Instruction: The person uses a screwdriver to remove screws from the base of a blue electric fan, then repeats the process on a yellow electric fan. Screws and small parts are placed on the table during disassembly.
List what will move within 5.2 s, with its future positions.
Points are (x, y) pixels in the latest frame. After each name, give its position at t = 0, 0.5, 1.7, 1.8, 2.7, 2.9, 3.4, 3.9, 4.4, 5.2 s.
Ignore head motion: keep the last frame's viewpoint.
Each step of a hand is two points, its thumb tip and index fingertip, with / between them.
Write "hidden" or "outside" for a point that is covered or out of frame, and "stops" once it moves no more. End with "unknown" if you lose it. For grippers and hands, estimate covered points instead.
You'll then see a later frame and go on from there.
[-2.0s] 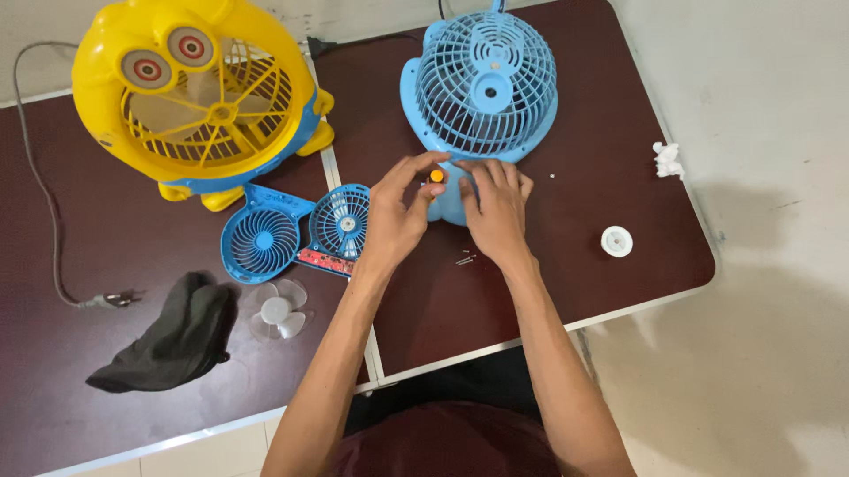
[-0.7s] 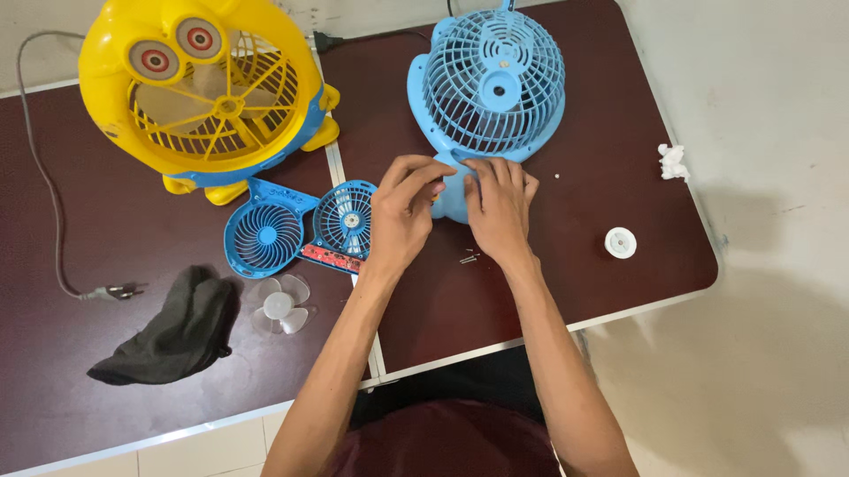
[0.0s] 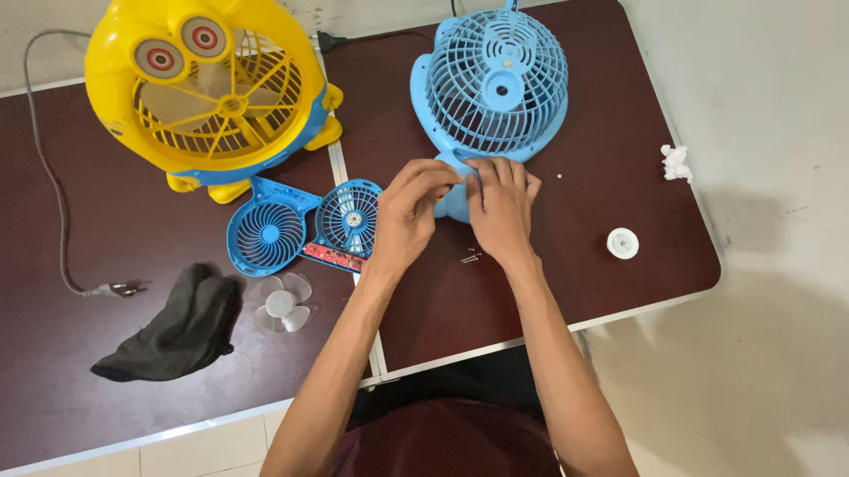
orange and black screwdriver: (439, 191) (442, 183) (430, 185) (433, 183) (438, 177) (439, 184) (435, 176) (437, 175) (436, 179) (396, 175)
left hand: (436, 192)/(457, 177) (442, 185)/(450, 164) (432, 185)/(439, 169) (444, 193)/(441, 169) (439, 180)/(449, 160) (455, 192)/(446, 168) (442, 179)/(445, 158) (444, 179)/(449, 160) (452, 187)/(451, 164) (397, 176)/(395, 153)

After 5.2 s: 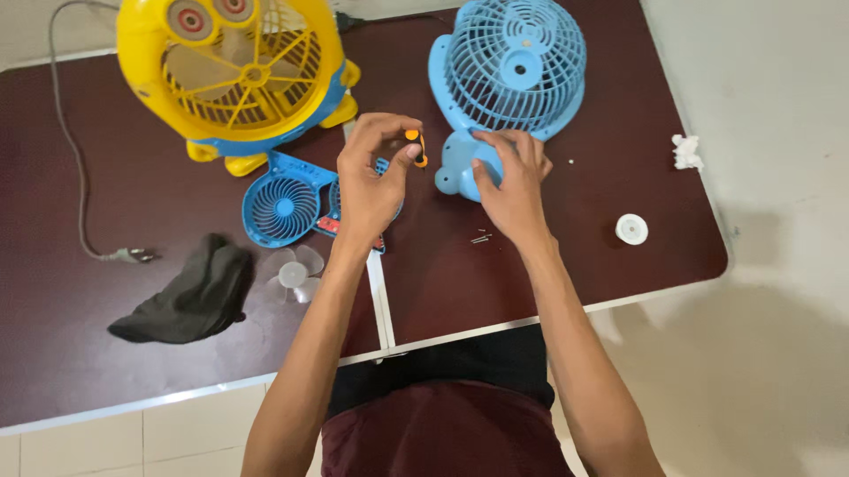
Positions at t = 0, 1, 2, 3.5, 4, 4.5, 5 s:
orange and black screwdriver: (417, 148) (385, 209) (592, 202) (608, 207) (611, 185) (587, 148) (577, 149)
left hand: (417, 149)/(417, 126) (351, 297)/(349, 284) (511, 208)/(514, 200) (529, 170)/(540, 178) (532, 175)/(547, 170) (530, 171)/(544, 144) (528, 168)/(542, 144)
right hand: (474, 164)/(476, 134) (382, 219)/(386, 200) (588, 199)/(622, 178) (606, 207)/(635, 187) (606, 185)/(640, 162) (583, 153)/(614, 126) (571, 155)/(598, 125)

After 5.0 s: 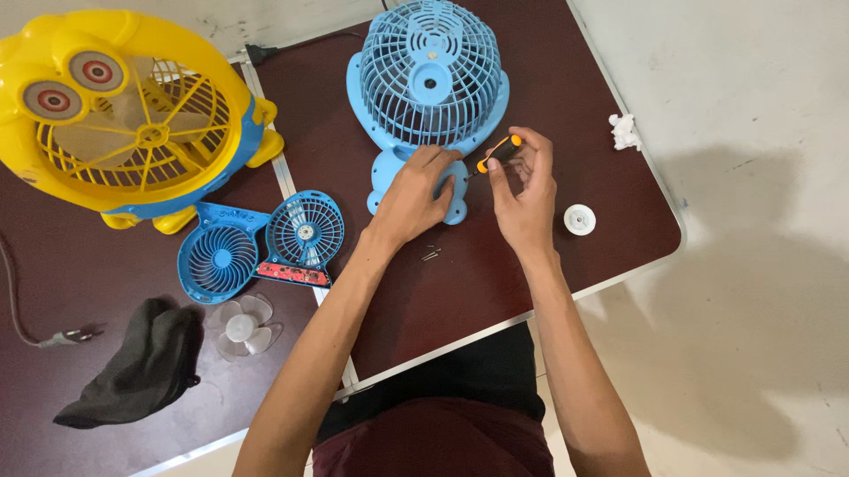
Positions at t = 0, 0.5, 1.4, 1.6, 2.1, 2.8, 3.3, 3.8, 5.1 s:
left hand: (453, 180)/(462, 154) (451, 181)/(462, 157) (447, 179)/(460, 158) (452, 182)/(455, 164) (453, 175)/(445, 165) stops
right hand: (492, 161)/(512, 129) (487, 163)/(507, 134) (481, 161)/(520, 137) (486, 159)/(491, 133) (486, 153)/(512, 153) (491, 156)/(509, 154) (476, 157)/(485, 146) (484, 151)/(497, 123) (481, 149)/(500, 148)

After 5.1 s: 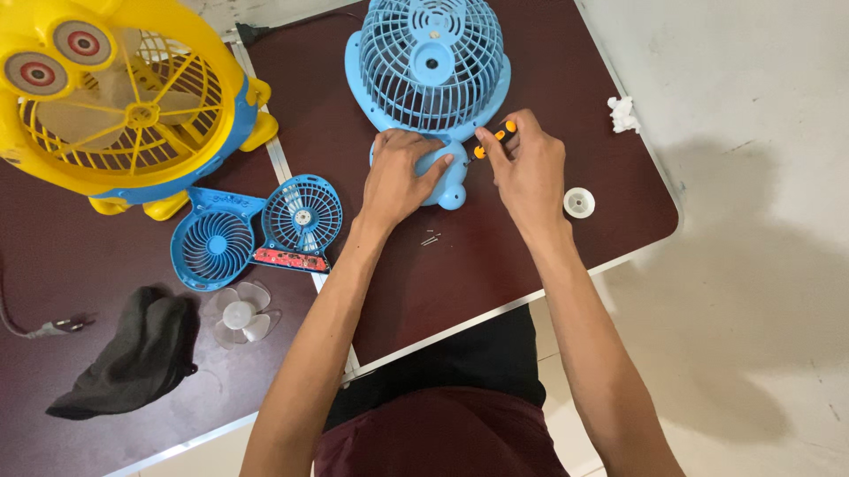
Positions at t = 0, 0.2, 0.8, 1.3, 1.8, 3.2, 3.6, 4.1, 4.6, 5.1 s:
orange and black screwdriver: (492, 142) (496, 144) (528, 161) (537, 176) (511, 187) (460, 206) (455, 210) (320, 248) (286, 272) (264, 286)
opened small blue fan housing: (257, 232) (257, 232) (257, 232) (257, 232) (257, 232) (257, 232) (257, 232) (257, 232) (263, 256) (257, 265)
left hand: (449, 160)/(440, 146) (451, 160)/(442, 147) (427, 206)/(444, 141) (425, 206)/(437, 146) (423, 211)/(419, 152) (385, 234)/(382, 194) (374, 236)/(374, 199) (224, 303)/(211, 274) (173, 335)/(164, 308) (178, 336)/(172, 317)
right hand: (480, 132)/(499, 130) (483, 131)/(503, 128) (528, 152)/(537, 152) (535, 171)/(549, 172) (511, 192)/(512, 173) (447, 216)/(443, 177) (442, 211)/(439, 183) (305, 254)/(299, 235) (281, 284)/(269, 250) (271, 294)/(241, 276)

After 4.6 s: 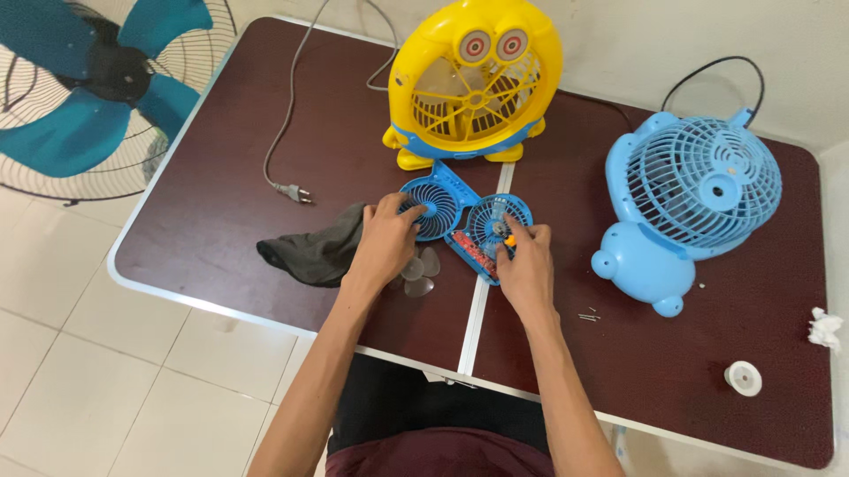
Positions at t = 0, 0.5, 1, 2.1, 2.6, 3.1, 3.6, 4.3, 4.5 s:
orange and black screwdriver: (508, 240) (490, 239) (481, 224) (452, 216) (418, 199) (446, 188) (512, 182) (553, 128) (559, 115)
opened small blue fan housing: (460, 219) (456, 222) (440, 212) (418, 209) (385, 192) (378, 188) (375, 182) (374, 195) (374, 195)
dark cloth: (316, 252) (316, 252) (300, 246) (290, 252) (272, 258) (278, 249) (273, 253) stops
left hand: (417, 228)/(426, 207) (415, 231)/(421, 216) (404, 218)/(405, 199) (387, 216)/(391, 195) (353, 201)/(356, 184) (390, 193)/(393, 168) (442, 181)/(447, 153) (436, 114)/(411, 54) (436, 111)/(412, 45)
right hand: (499, 246)/(508, 217) (490, 248)/(480, 221) (477, 232)/(472, 203) (451, 225)/(439, 200) (419, 210)/(406, 185) (444, 196)/(435, 171) (505, 185)/(498, 164) (540, 127)/(557, 90) (541, 112)/(574, 67)

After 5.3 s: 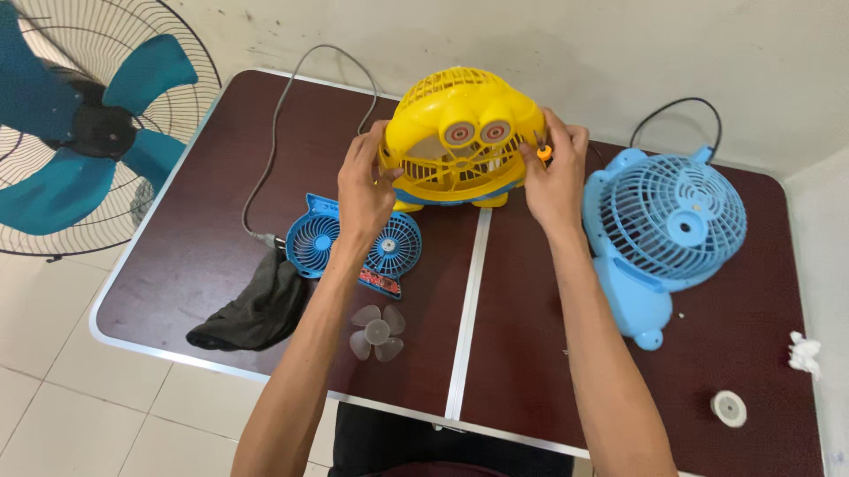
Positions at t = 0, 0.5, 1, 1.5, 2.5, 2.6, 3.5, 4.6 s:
orange and black screwdriver: (543, 151) (584, 229) (560, 302) (549, 319) (579, 286) (588, 277) (558, 277) (560, 257)
yellow cartoon fan: (463, 138) (495, 167) (501, 245) (499, 253) (500, 241) (500, 239) (505, 225) (504, 218)
left hand: (399, 174)/(389, 126) (420, 203)/(420, 170) (429, 278)/(440, 246) (435, 304)/(444, 266) (470, 277)/(453, 200) (470, 277)/(455, 199) (460, 270)/(459, 187) (468, 252)/(460, 176)
right hand: (524, 147)/(544, 109) (563, 226)/(578, 193) (564, 307)/(574, 278) (552, 325)/(566, 291) (553, 278)/(569, 232) (564, 268)/(569, 233) (520, 288)/(572, 233) (521, 269)/(570, 214)

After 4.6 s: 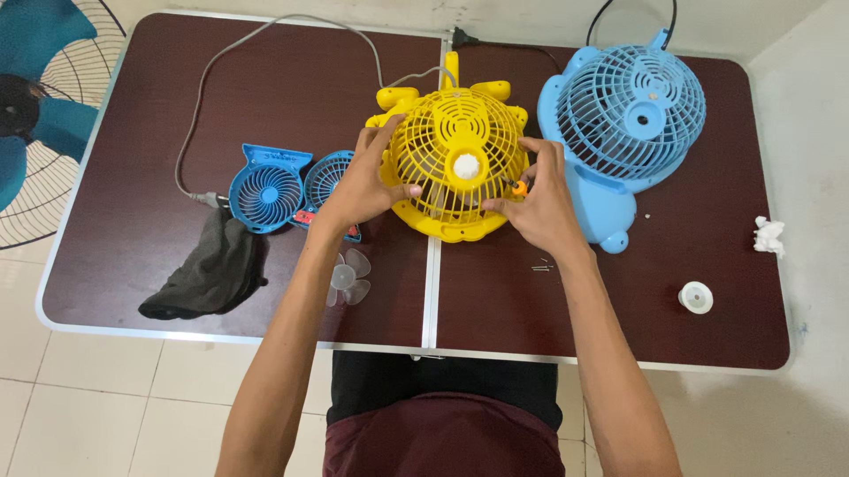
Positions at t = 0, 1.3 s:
orange and black screwdriver: (517, 189) (508, 211)
left hand: (421, 198)/(400, 115) (440, 221)/(445, 201)
right hand: (479, 208)/(523, 142) (499, 214)/(511, 202)

